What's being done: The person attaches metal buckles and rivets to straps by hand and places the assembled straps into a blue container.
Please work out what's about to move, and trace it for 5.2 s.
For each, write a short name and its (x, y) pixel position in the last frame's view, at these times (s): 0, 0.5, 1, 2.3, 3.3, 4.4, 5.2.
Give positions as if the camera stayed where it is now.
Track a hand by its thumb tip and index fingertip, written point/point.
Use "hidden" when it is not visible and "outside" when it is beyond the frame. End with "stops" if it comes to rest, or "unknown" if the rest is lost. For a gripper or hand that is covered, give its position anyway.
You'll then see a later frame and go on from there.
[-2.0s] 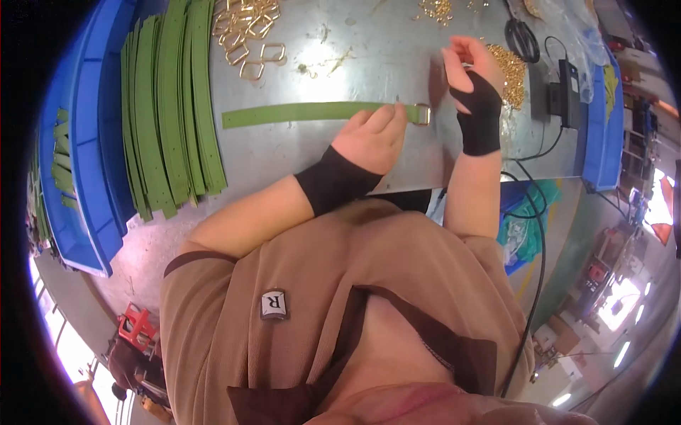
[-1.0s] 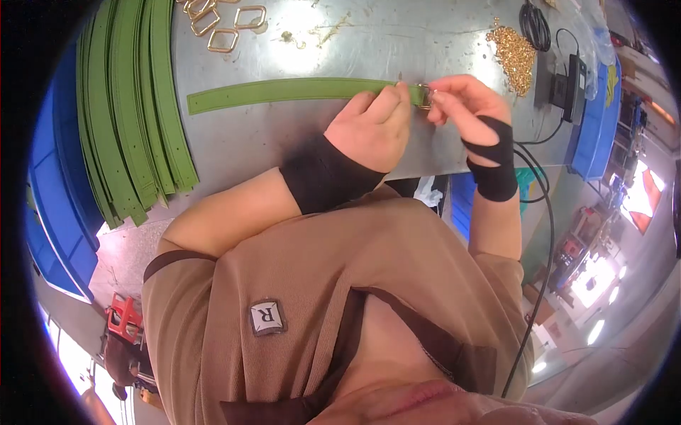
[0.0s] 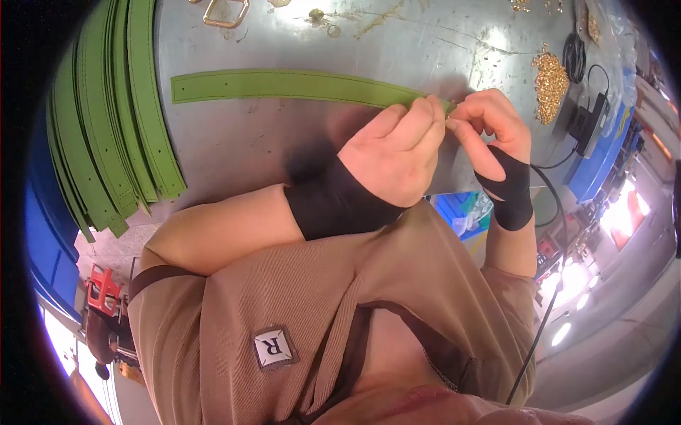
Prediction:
green leather strap: (317, 85) (318, 87) (316, 90) (325, 85) (279, 125) (358, 133) (418, 178)
gold rectangular buckle: (452, 108) (452, 111) (452, 110) hidden outside hidden hidden
gold rectangular buckle: outside outside outside outside outside (399, 234) (395, 231)
left hand: (424, 146)/(431, 113) (417, 146)/(432, 111) (417, 145)/(431, 109) (377, 154)/(400, 141) (249, 188)/(227, 183) (312, 200)/(285, 184) (391, 206)/(386, 213)
right hand: (459, 123)/(460, 119) (458, 119)/(464, 119) (459, 118)/(463, 117) (470, 130)/(477, 115) outside (404, 238)/(401, 233) (401, 234)/(392, 228)

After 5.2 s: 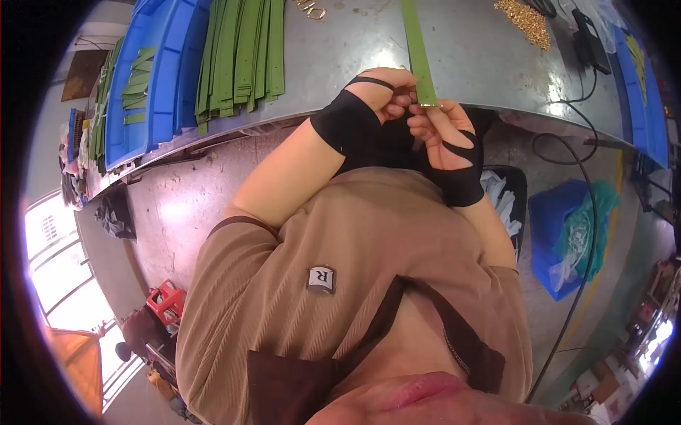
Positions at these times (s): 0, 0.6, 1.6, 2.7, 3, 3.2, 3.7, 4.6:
green leather strap: (415, 42) (418, 45) (411, 41) (417, 45) (420, 41) (422, 28) (413, 25) (419, 17)
gold rectangular buckle: (429, 105) (428, 91) (417, 87) (430, 103) (436, 101) (445, 82) (436, 77) (439, 64)
left hand: (416, 81)/(416, 89) (414, 81)/(412, 86) (416, 67)/(415, 85) (424, 82)/(421, 92) (427, 78)/(426, 86) (437, 62)/(433, 69) (423, 60)/(418, 68) (433, 52)/(428, 60)
right hand: (434, 106)/(426, 103) (438, 106)/(436, 92) (430, 82)/(435, 72) (430, 93)/(430, 93) (437, 92)/(436, 91) (456, 71)/(449, 65) (532, 41)/(534, 45) (453, 74)/(447, 66)

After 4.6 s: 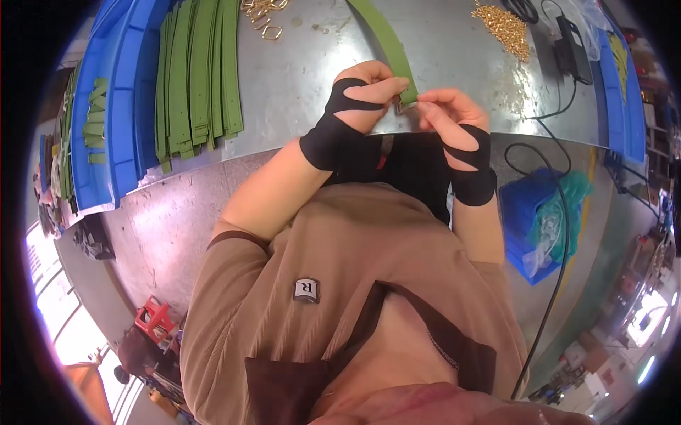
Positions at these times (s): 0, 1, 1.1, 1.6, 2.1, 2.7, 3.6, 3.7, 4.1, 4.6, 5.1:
green leather strap: (387, 40) (380, 41) (364, 40) (334, 83) (341, 77) (341, 79) (342, 85) (343, 85) (345, 90) (347, 90) (339, 85)
gold rectangular buckle: hidden outside outside (264, 110) (263, 103) (265, 103) (266, 105) (265, 107) (266, 109) (265, 108) (264, 103)
gold rectangular buckle: (408, 105) (407, 97) (409, 93) (419, 74) (427, 57) (422, 56) (414, 54) stops
left hand: (401, 82)/(396, 90) (399, 88)/(403, 93) (390, 94)/(396, 97) (392, 88)/(404, 68) (398, 93)/(405, 67) (394, 97)/(405, 68) (398, 85)/(404, 66) (398, 86)/(402, 67) (395, 84)/(395, 63) (395, 87)/(397, 64) (386, 83)/(393, 62)
right hand: (422, 109)/(417, 99) (412, 95)/(416, 88) (416, 83)/(413, 74) (416, 73)/(417, 65) (427, 12)/(427, 7) outside/(422, 0) (421, 63)/(419, 59) (420, 63)/(418, 58) (419, 61)/(418, 58) (417, 57)/(429, 51) (418, 59)/(421, 50)

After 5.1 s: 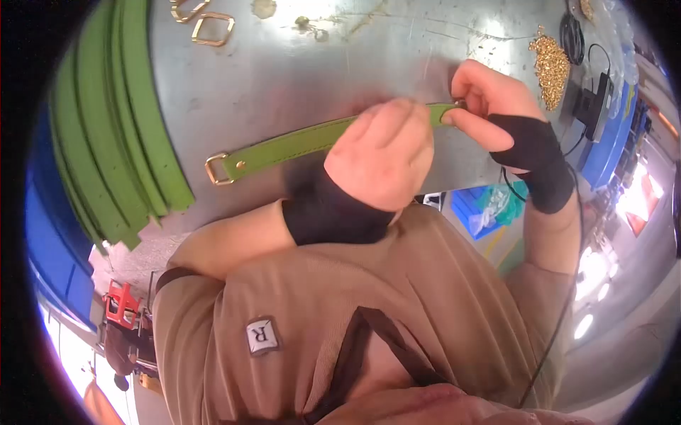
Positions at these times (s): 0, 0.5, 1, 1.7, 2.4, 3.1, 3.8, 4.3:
green leather strap: (335, 133) (354, 185) hidden hidden hidden hidden hidden hidden
gold rectangular buckle: (219, 169) (225, 217) hidden hidden hidden hidden hidden hidden
gold rectangular buckle: (460, 107) (464, 165) hidden hidden hidden hidden hidden hidden
green leather strap: hidden hidden hidden hidden (85, 136) (294, 154) (424, 130) (414, 123)
gold rectangular buckle: (213, 30) (213, 30) (213, 30) (213, 30) (213, 30) (386, 111) (422, 232) (422, 227)
left hand: (411, 156)/(429, 125) (309, 189)/(311, 175) unknown
right hand: (459, 118)/(467, 105) (461, 137)/(492, 102) (445, 142)/(461, 125) (445, 144)/(455, 129) (332, 167)/(337, 124) (393, 112)/(391, 107) (442, 229)/(435, 223) (441, 228)/(433, 225)

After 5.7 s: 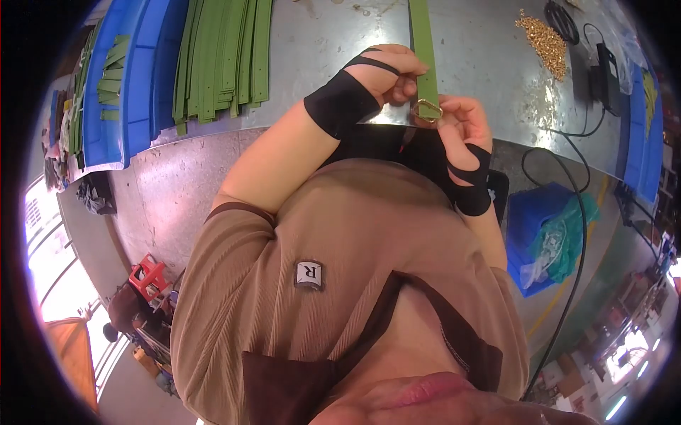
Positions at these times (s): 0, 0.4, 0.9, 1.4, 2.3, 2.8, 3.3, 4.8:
green leather strap: (422, 37) (425, 36) (423, 35) (435, 33) (431, 26) outside outside outside
gold rectangular buckle: (428, 110) (426, 108) (424, 103) (429, 101) (433, 95) (434, 72) (431, 69) (437, 72)
left hand: (422, 66)/(418, 72) (426, 68)/(418, 75) (424, 67)/(417, 75) (432, 68)/(427, 77) (429, 65)/(425, 74) (429, 46)/(423, 52) stops
right hand: (441, 117)/(448, 103) (431, 118)/(440, 106) (437, 119)/(432, 107) (437, 88)/(440, 89) (438, 84)/(434, 85) (446, 57)/(443, 58) (537, 18)/(538, 22) (443, 79)/(444, 72)

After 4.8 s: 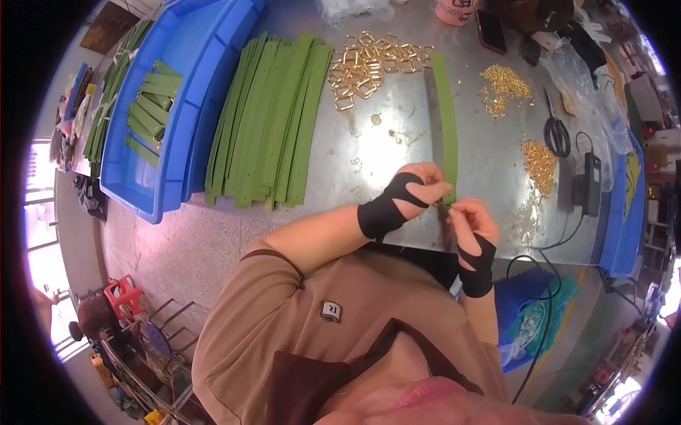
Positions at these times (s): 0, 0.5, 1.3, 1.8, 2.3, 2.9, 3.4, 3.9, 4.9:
green leather strap: (448, 127) (451, 146) (459, 142) (399, 179) (404, 177) (403, 178) (396, 176) (398, 177) (392, 182)
gold rectangular buckle: (448, 207) (446, 206) (446, 210) hidden hidden (474, 197) (472, 193) (471, 193) (464, 191)
left hand: (448, 186)/(441, 190) (447, 190)/(444, 193) (444, 195)/(446, 196) (456, 203)/(467, 193) (443, 210)/(457, 193) (447, 213)/(458, 198) (451, 206)/(460, 194) (450, 212)/(457, 197) (447, 209)/(453, 194)
right hand: (452, 215)/(453, 209) (451, 213)/(453, 204) (450, 203)/(451, 198) (465, 200)/(466, 195) (472, 211)/(472, 192) (495, 158)/(499, 147) (494, 117)/(496, 118) (479, 179)/(476, 176) (469, 196)/(468, 193)

